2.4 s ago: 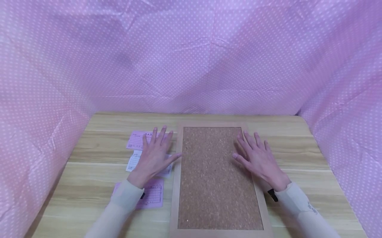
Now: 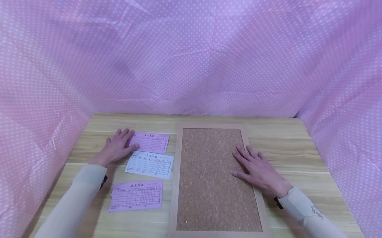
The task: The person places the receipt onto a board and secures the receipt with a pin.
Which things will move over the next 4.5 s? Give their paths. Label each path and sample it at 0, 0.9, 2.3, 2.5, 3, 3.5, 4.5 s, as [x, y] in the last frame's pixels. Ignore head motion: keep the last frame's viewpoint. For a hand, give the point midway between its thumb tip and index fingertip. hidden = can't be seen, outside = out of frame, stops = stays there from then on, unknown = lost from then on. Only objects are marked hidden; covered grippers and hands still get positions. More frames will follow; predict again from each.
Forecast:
pink paper receipt: [148, 142] [147, 143] [142, 136] [143, 135] [152, 134] [165, 137] [184, 137]
left hand: [133, 139] [133, 138] [127, 133] [127, 132] [137, 131] [149, 134] [168, 135]

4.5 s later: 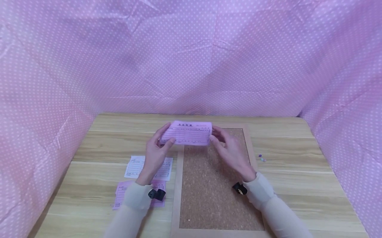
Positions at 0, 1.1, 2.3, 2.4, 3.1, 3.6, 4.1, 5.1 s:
pink paper receipt: [186, 134] [198, 134] [209, 136] stops
left hand: [170, 132] [177, 133] [188, 134] [188, 134] [192, 134] [193, 135] [194, 136] [195, 138]
right hand: [209, 132] [220, 133] [230, 132] [230, 132] [231, 132] [231, 133] [229, 133] [228, 135]

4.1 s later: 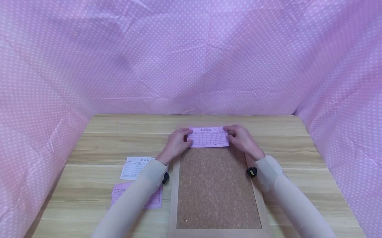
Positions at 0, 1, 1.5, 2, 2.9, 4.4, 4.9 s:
right hand: [225, 132] [224, 134] [223, 137] [223, 139] [246, 131] [257, 154] [257, 155]

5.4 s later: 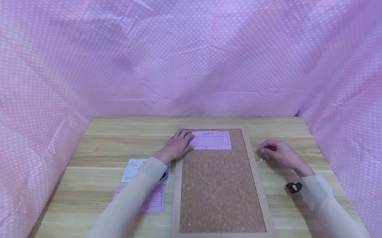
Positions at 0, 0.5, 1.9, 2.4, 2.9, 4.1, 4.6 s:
dark blue push pin: [259, 150] [258, 143] [235, 129] [225, 127] [216, 127] [210, 130] [209, 131]
right hand: [261, 152] [259, 143] [236, 129] [225, 128] [216, 127] [209, 129] [208, 132]

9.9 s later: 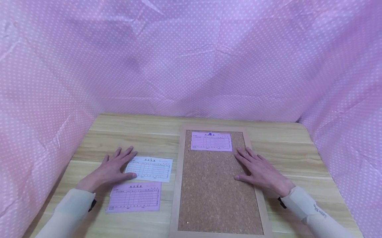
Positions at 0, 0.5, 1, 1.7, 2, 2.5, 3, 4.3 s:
white paper receipt: [147, 169] [145, 165] [146, 161] [150, 157] [154, 155] [163, 155] [178, 155] [201, 157]
left hand: [133, 165] [132, 163] [130, 157] [134, 150] [136, 149] [145, 150] [159, 151] [181, 154]

